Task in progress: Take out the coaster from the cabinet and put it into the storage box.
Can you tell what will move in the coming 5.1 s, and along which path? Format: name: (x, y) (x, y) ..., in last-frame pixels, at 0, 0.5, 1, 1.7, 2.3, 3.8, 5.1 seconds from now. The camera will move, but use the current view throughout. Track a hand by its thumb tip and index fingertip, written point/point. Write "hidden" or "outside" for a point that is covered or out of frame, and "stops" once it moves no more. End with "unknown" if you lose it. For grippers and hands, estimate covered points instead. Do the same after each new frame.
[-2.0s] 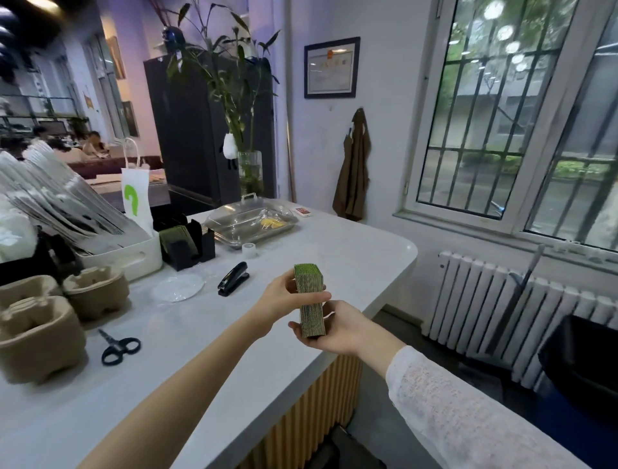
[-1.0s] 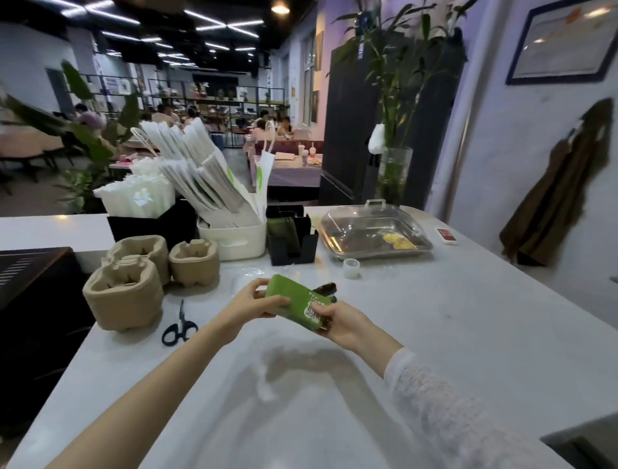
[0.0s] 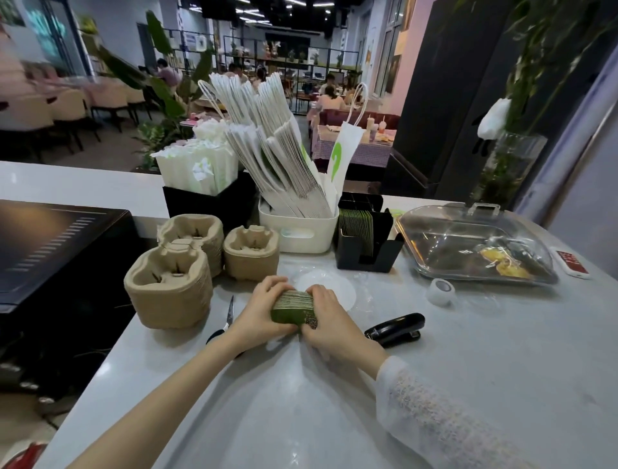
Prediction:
stack of green coasters: (294, 308) (303, 290) (363, 222) (385, 203) (375, 206) (408, 197) (373, 218)
left hand: (298, 329)/(295, 296) (302, 309)/(293, 279) (368, 231)/(356, 206) (397, 204)/(386, 187) (381, 208)/(371, 191) (370, 210)/(373, 201) (368, 233)/(364, 207)
right hand: (303, 321)/(306, 296) (309, 305)/(317, 287) (373, 226)/(369, 225) (398, 203)/(405, 207) (380, 222)/(388, 210) (405, 192)/(414, 190) (364, 229)/(377, 203)

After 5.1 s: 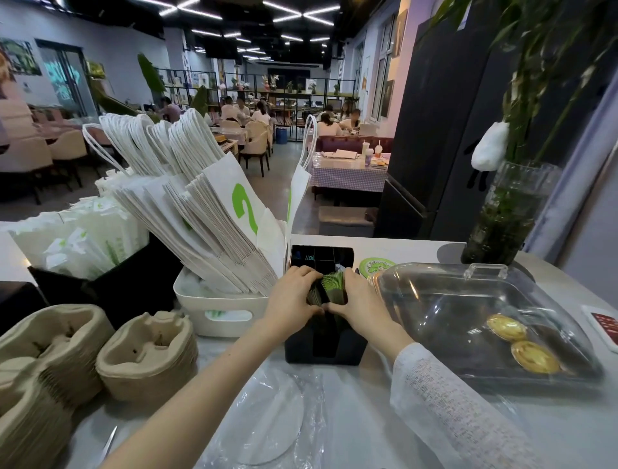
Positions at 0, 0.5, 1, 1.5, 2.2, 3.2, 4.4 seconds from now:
left hand: (326, 309)/(322, 271) (329, 307)/(334, 267) (332, 300)/(342, 267) (332, 297)/(338, 264) (329, 293)/(314, 258) (306, 298)/(297, 265) (288, 302)/(307, 270)
right hand: (321, 304)/(339, 265) (332, 311)/(340, 269) (344, 300)/(342, 260) (343, 297)/(337, 260) (339, 301)/(323, 266) (346, 306)/(351, 278) (335, 320)/(328, 273)

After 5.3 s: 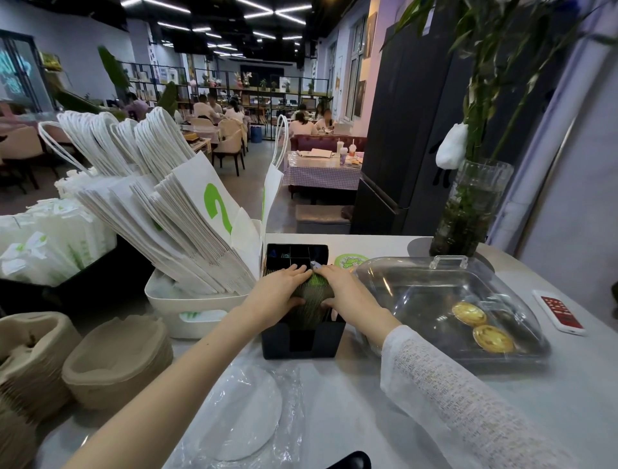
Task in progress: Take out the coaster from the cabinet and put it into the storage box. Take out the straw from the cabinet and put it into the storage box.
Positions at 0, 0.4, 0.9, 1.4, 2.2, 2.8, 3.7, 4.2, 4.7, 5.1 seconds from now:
stack of green coasters: (315, 285) (316, 284) (308, 285) (309, 286) (299, 289) (299, 289) (299, 289) (299, 289) hidden hidden
left hand: (307, 296)/(314, 262) (305, 298)/(309, 262) (301, 299)/(309, 262) (300, 301)/(311, 265) (241, 320)/(243, 285) (212, 384)/(222, 344) unknown
right hand: (327, 304)/(316, 265) (323, 299)/(320, 260) (314, 305)/(310, 265) (312, 305)/(310, 268) (335, 318)/(335, 290) (302, 402)/(314, 352) outside unknown

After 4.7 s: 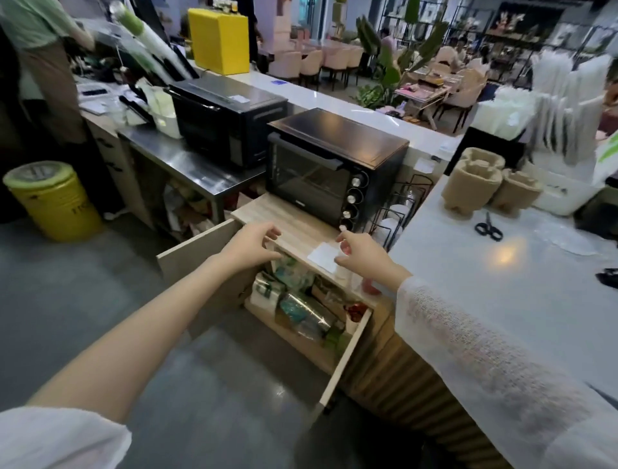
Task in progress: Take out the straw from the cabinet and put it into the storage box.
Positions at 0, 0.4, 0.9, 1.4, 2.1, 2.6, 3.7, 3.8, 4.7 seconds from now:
left hand: (280, 256)/(279, 236) (219, 271)/(220, 259) (228, 257)/(230, 249) (250, 240)/(251, 234) (255, 259)/(253, 254) (267, 264)/(267, 258) (275, 251)/(272, 244) stops
right hand: (336, 257)/(339, 241) (294, 272)/(299, 259) (283, 257)/(288, 250) (285, 249)/(289, 244) (271, 265)/(276, 262) (266, 273)/(273, 267) (273, 256)/(283, 245) (272, 256)/(282, 244) (273, 258)/(278, 249)

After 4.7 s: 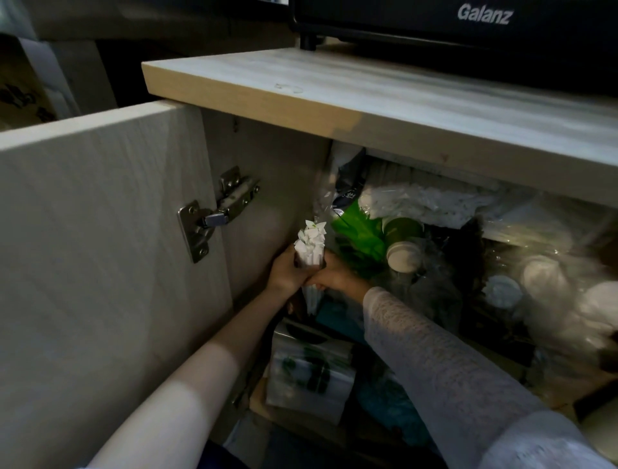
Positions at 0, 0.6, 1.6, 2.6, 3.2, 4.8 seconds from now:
bundle of paper-wrapped straws: (311, 265) (318, 267) (364, 254) (356, 263) (333, 271) (336, 310)
left hand: (316, 269)/(305, 249) (320, 274)/(313, 256) (347, 272)/(330, 234) (352, 290)/(343, 263) (351, 256)/(349, 259) (351, 290)/(349, 298)
right hand: (308, 286)/(310, 259) (309, 282)/(313, 265) (361, 239)/(369, 239) (392, 200)/(378, 209) (374, 250)/(352, 266) (376, 338)/(354, 343)

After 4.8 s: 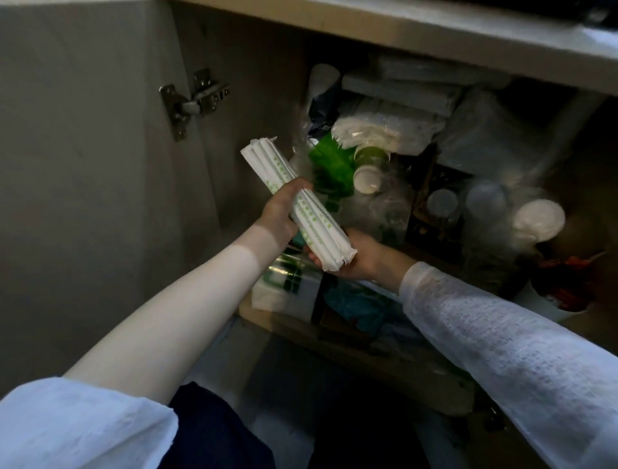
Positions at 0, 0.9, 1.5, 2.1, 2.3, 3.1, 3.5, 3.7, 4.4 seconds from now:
bundle of paper-wrapped straws: (298, 204) (296, 150) hidden hidden hidden hidden hidden hidden hidden
left hand: (311, 189)/(309, 193) (330, 104)/(316, 127) unknown
right hand: (333, 231)/(314, 235) (396, 188)/(383, 195) unknown

